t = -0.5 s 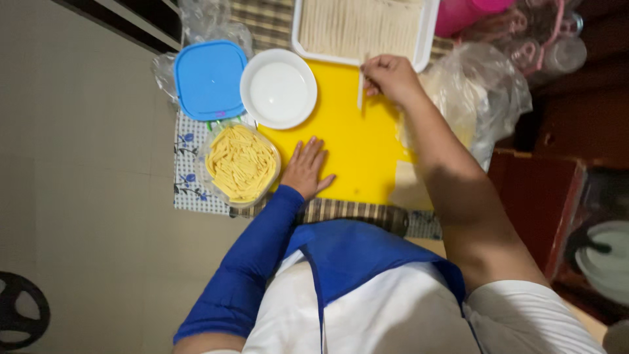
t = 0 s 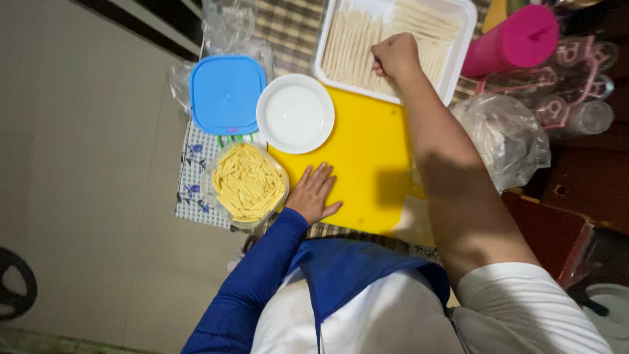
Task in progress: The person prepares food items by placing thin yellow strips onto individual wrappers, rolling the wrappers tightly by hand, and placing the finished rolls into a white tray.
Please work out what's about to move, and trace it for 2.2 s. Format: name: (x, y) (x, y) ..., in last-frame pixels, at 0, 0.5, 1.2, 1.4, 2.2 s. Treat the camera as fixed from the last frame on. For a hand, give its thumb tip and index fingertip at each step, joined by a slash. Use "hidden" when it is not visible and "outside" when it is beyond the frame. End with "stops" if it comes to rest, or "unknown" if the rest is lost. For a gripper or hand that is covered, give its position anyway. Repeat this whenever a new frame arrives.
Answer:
left hand: (340, 202)/(332, 176) (340, 203)/(333, 178) (341, 204)/(334, 179) (342, 203)/(335, 177) (349, 208)/(344, 184)
right hand: (373, 46)/(374, 54) (367, 53)/(375, 54) (377, 58)/(378, 58) (382, 62)/(388, 55) (499, 189)/(504, 165)

